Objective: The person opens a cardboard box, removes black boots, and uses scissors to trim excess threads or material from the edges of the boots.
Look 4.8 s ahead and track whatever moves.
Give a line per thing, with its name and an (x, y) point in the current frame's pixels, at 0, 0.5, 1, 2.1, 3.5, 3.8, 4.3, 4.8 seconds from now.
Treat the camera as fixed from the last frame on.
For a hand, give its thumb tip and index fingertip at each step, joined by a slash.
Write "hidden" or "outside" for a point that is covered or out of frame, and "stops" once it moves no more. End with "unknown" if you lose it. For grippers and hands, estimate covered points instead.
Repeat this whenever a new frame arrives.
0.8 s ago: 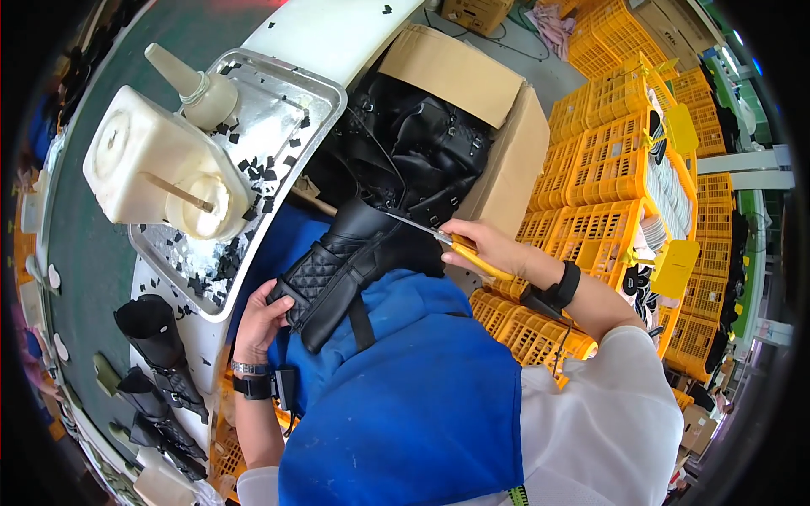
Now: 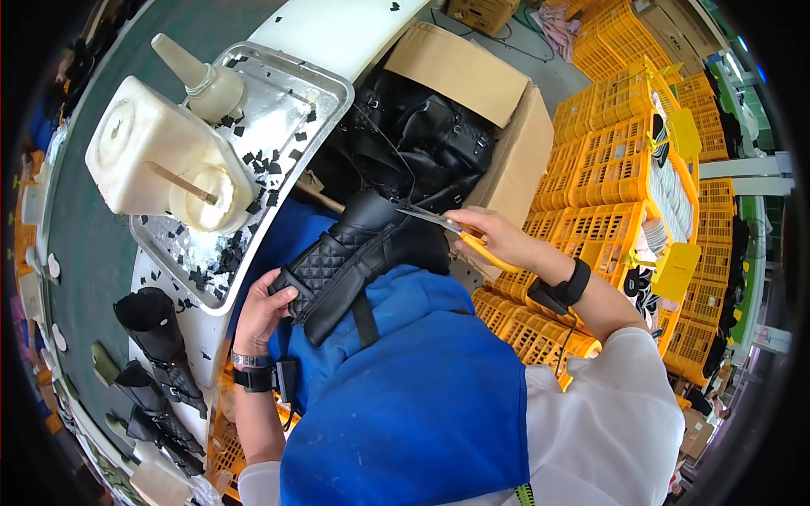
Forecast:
yellow-handled scissors: (464, 235) (465, 239) (434, 123) (322, 27) (322, 27) (322, 27) (320, 30) (393, 34)
black quilted boot: (351, 261) (354, 263) (334, 276) (152, 347) stops
black quilted boot: hidden hidden hidden (447, 137) (388, 148) (351, 196) (317, 214) (315, 217)
left hand: (295, 289)/(295, 274) (298, 291)/(298, 274) (277, 311)/(272, 284) (164, 402)/(137, 397) (416, 226)/(384, 163) (342, 231)/(331, 183) (310, 261)/(287, 217) (305, 274)/(280, 227)
right hand: (458, 245)/(448, 220) (455, 251)/(450, 230) (436, 125)/(440, 100) (466, 113)/(472, 102) (411, 220)/(419, 146) (444, 125)/(435, 97) (346, 34)/(339, 21) (404, 53)/(406, 33)

